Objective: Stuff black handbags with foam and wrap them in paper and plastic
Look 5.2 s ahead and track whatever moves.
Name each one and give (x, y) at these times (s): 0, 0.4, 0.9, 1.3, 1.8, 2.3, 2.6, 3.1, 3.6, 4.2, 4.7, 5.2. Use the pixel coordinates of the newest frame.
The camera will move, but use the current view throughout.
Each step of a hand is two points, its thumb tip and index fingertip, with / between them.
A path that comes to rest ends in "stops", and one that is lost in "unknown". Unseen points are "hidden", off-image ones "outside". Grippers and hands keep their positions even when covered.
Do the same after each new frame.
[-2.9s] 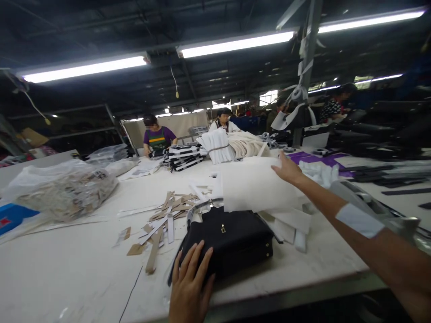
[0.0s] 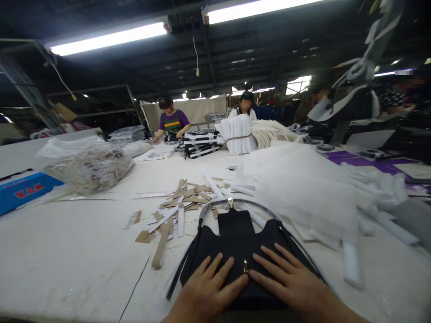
black handbag: (242, 260) (241, 262) (244, 266) (244, 267) (235, 268) (235, 263) stops
white wrapping paper sheet: (306, 193) (306, 193) (306, 193) (301, 203) (225, 254) (227, 258) (232, 259) (235, 257) (229, 258) stops
left hand: (225, 287)/(246, 279) (248, 314)/(259, 287) (239, 301)/(257, 287) (233, 298)/(257, 287) (233, 301)/(255, 284) (232, 302)/(251, 281) outside/(247, 299) (239, 279)/(239, 256) (238, 284)/(240, 267) stops
right hand: (277, 290)/(250, 274) outside/(250, 276) (302, 197)/(300, 184) (302, 182)/(309, 179) (267, 278)/(247, 264) (266, 301)/(236, 275) (265, 304)/(237, 275) (259, 305)/(241, 267) (258, 280)/(243, 269) (260, 281)/(244, 270) stops

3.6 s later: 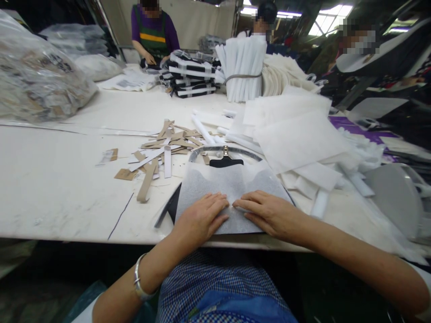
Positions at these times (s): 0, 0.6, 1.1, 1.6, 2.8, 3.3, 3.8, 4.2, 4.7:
black handbag: (228, 199) (228, 199) (228, 199) (228, 199) hidden hidden (230, 163) (229, 172) (228, 176)
white wrapping paper sheet: (229, 197) (228, 200) (229, 200) (229, 199) hidden hidden (233, 166) (231, 177) (236, 177)

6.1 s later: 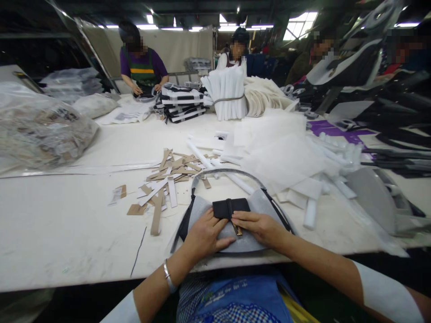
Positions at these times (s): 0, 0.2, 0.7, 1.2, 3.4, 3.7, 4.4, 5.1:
white wrapping paper sheet: (236, 233) (237, 235) (236, 233) (231, 232) hidden hidden (238, 228) (208, 217)
rectangular white foam pad: hidden hidden hidden hidden (302, 178) (295, 181) (260, 169) (226, 231)
left hand: (234, 240)/(232, 220) (232, 240)/(232, 226) (229, 245)/(241, 238) (231, 250)/(241, 239) unknown
right hand: (248, 225)/(231, 222) (244, 228)/(230, 221) (241, 230)/(230, 223) (243, 229)/(231, 222) (297, 162)/(298, 159) (301, 186)/(301, 177) (287, 175)/(275, 161) (252, 233)/(231, 229)

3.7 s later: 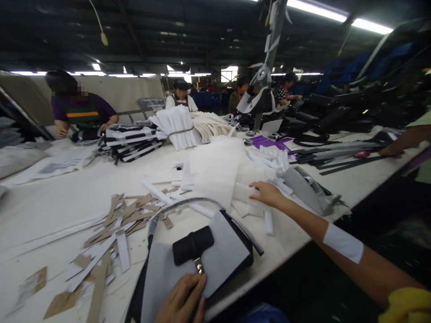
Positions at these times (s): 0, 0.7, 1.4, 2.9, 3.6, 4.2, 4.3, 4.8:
black handbag: hidden (196, 266) (194, 266) (197, 266) (196, 266) (198, 255) (198, 256) (194, 260)
white wrapping paper sheet: hidden (201, 267) (166, 268) (190, 269) (179, 268) (179, 263) (180, 262) (183, 258)
rectangular white foam pad: (246, 193) (209, 194) (181, 280) (197, 271) (191, 271) (189, 260) stops
white foam stick: (269, 220) (269, 220) (269, 220) (269, 220) (269, 220) (269, 220) (268, 210) (295, 224)
right hand: (252, 196)/(250, 188) (232, 193)/(220, 183) (211, 268)/(188, 274) (258, 256)/(251, 248) (246, 250)/(233, 237) (271, 214)/(273, 203) (268, 215)/(273, 200) (303, 230)/(291, 225)

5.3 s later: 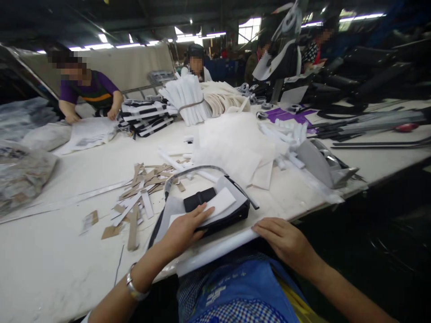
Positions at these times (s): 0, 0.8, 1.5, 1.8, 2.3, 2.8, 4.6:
white wrapping paper sheet: (192, 215) (196, 213) (197, 211) (198, 210) (200, 209) (194, 208) hidden
white foam stick: (219, 249) (215, 237) (177, 249) (174, 249) hidden hidden hidden
left hand: (198, 230)/(213, 209) (198, 227)/(215, 212) (211, 224)/(225, 209) (212, 224)/(226, 211) (217, 223)/(224, 212) (216, 224)/(216, 209) unknown
right hand: (267, 234)/(251, 229) (247, 226)/(233, 222) (241, 217)/(228, 211) (258, 216)/(259, 202) (241, 210)/(238, 203) (240, 205)/(238, 199) (311, 182)/(307, 180)

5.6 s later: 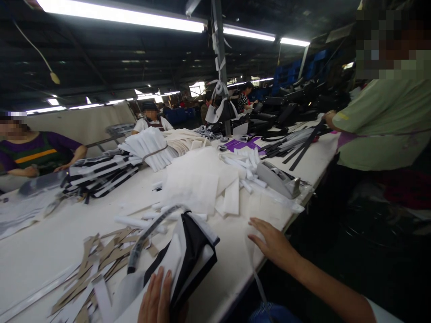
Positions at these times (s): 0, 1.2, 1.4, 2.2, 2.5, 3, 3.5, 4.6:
black handbag: (176, 265) (144, 271) (143, 270) (169, 265) (171, 273) (168, 291) (165, 287) (163, 286)
white wrapping paper sheet: (170, 256) (122, 265) (117, 268) (155, 258) (156, 273) (163, 287) (162, 285) (159, 283)
rectangular white foam pad: (158, 283) hidden hidden (135, 306) (159, 283) (167, 295) (166, 294) (163, 293)
white foam stick: (197, 267) (149, 283) (146, 283) (185, 259) hidden hidden hidden hidden
clear plastic strip: (255, 258) (211, 275) (211, 275) (211, 275) outside outside outside (215, 285)
left hand: (177, 292)/(167, 278) (143, 300)/(110, 288) (145, 297)/(102, 293) (169, 286)/(159, 262) (177, 288)/(178, 263) (183, 301)/(193, 277) (186, 301)/(191, 278) (184, 297)/(189, 272)
right hand: (249, 237)/(248, 227) (180, 234)/(181, 216) (180, 235)/(167, 224) (196, 270)/(186, 247) (212, 301)/(198, 287) (190, 237)/(184, 235) (178, 225)/(181, 219) (209, 272)/(187, 274)

